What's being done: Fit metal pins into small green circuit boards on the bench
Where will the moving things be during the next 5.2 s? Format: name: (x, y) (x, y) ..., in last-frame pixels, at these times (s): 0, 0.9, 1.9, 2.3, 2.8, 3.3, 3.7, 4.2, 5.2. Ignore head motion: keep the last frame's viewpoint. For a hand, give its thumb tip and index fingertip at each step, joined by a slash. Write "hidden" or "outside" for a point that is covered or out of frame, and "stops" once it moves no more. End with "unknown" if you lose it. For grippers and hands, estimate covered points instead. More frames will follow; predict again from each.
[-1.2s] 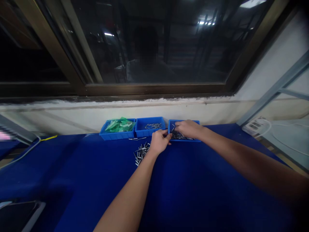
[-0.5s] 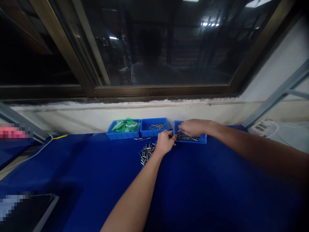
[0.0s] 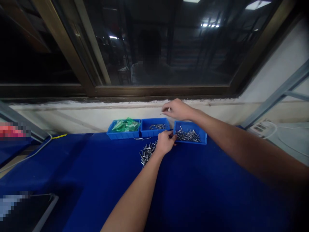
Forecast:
blue plastic bin of metal pins: (190, 133) (190, 133) (190, 135) (190, 134) (190, 138) (190, 136) (189, 133) (185, 129) (183, 126)
left hand: (177, 135)/(177, 138) (177, 136)/(178, 136) (177, 136)/(177, 137) (176, 135)/(178, 135) (175, 135)/(177, 135) (175, 135)/(177, 134) (176, 134)/(177, 135) (164, 134)/(164, 130) (137, 147)/(140, 139)
right hand: (166, 115)/(162, 113) (193, 133)/(186, 125) (184, 136)/(171, 118) (184, 131)/(174, 124) (179, 137)/(171, 113) (180, 133)/(170, 118) (194, 142)/(194, 121) (190, 136)/(192, 124) (172, 141)/(178, 127)

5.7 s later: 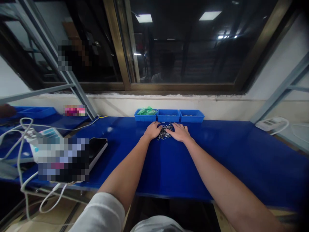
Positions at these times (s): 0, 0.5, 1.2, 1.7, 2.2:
left hand: (162, 126)/(161, 124) (169, 130)/(165, 125) (168, 130)/(166, 126) (169, 131)/(167, 127) (168, 127)/(170, 128)
right hand: (167, 130)/(172, 124) (173, 128)/(171, 129) (173, 129)/(174, 131) (174, 132)/(174, 133) (171, 128)/(169, 128)

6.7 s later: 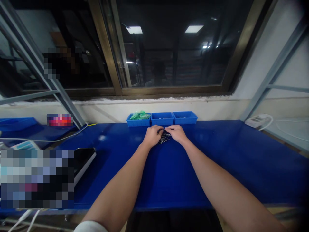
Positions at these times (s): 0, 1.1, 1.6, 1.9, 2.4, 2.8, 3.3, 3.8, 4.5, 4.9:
metal pin: hidden hidden hidden hidden (165, 130) (172, 128) hidden hidden hidden hidden
left hand: (162, 130)/(164, 128) (163, 133)/(161, 128) (164, 134)/(162, 131) (163, 133)/(161, 129) (163, 130)/(164, 130) (161, 129)/(159, 123) (161, 130)/(156, 124) (164, 132)/(159, 127) (168, 137)/(167, 131) (163, 130)/(165, 128)
right hand: (166, 128)/(164, 130) (175, 125)/(176, 120) (170, 132)/(169, 133) (171, 132)/(170, 133) (165, 130)/(165, 130) (174, 120)/(174, 125) (170, 125)/(172, 119) (168, 129)/(167, 127) (168, 131)/(167, 132) (169, 128)/(167, 129)

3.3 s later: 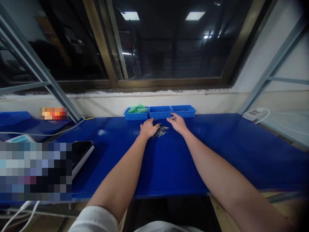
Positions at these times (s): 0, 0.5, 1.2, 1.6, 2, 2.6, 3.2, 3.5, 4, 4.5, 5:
left hand: (159, 123)/(154, 118) (162, 125)/(157, 121) (166, 131)/(165, 125) (162, 123)/(163, 121) (164, 124)/(164, 122) (156, 122)/(154, 120) (166, 139)/(158, 124) (167, 131)/(160, 123) (161, 123)/(162, 126) (153, 120)/(154, 120) (159, 133)/(153, 122)
right hand: (168, 118)/(170, 113) (166, 122)/(165, 121) (167, 125)/(165, 125) (167, 121)/(166, 123) (168, 118)/(168, 122) (175, 114)/(174, 114) (166, 125)/(165, 125) (169, 123)/(167, 124) (165, 122)/(164, 121) unknown

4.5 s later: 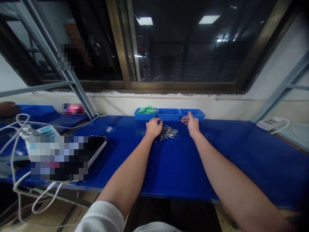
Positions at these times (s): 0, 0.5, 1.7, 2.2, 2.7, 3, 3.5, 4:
metal pin: hidden hidden hidden hidden (170, 124) (179, 122) hidden hidden
left hand: (162, 121)/(162, 121) (167, 135)/(161, 123) (169, 138)/(169, 124) (171, 133)/(169, 123) (169, 124)/(170, 126) (165, 121)/(166, 119) (169, 127)/(163, 121) (169, 126)/(164, 123)

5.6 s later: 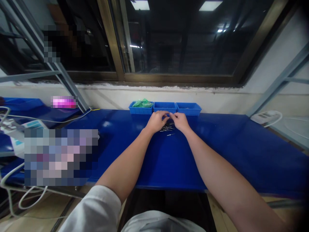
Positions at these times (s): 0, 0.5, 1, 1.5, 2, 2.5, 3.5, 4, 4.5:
metal pin: hidden hidden hidden hidden hidden hidden (167, 118) (175, 117) hidden
left hand: (168, 118)/(169, 114) (164, 117)/(166, 118) (155, 113)/(156, 112) (163, 121)/(158, 118) (165, 122)/(162, 120) (167, 120)/(165, 119) (163, 117)/(163, 120) (159, 115)/(160, 116) (159, 119)/(159, 119)
right hand: (169, 113)/(170, 120) (173, 110)/(169, 115) (190, 104)/(182, 109) (171, 120)/(172, 118) (169, 122)/(170, 123) (170, 118)/(171, 117) (167, 117)/(169, 118) (189, 106)/(179, 115) unknown

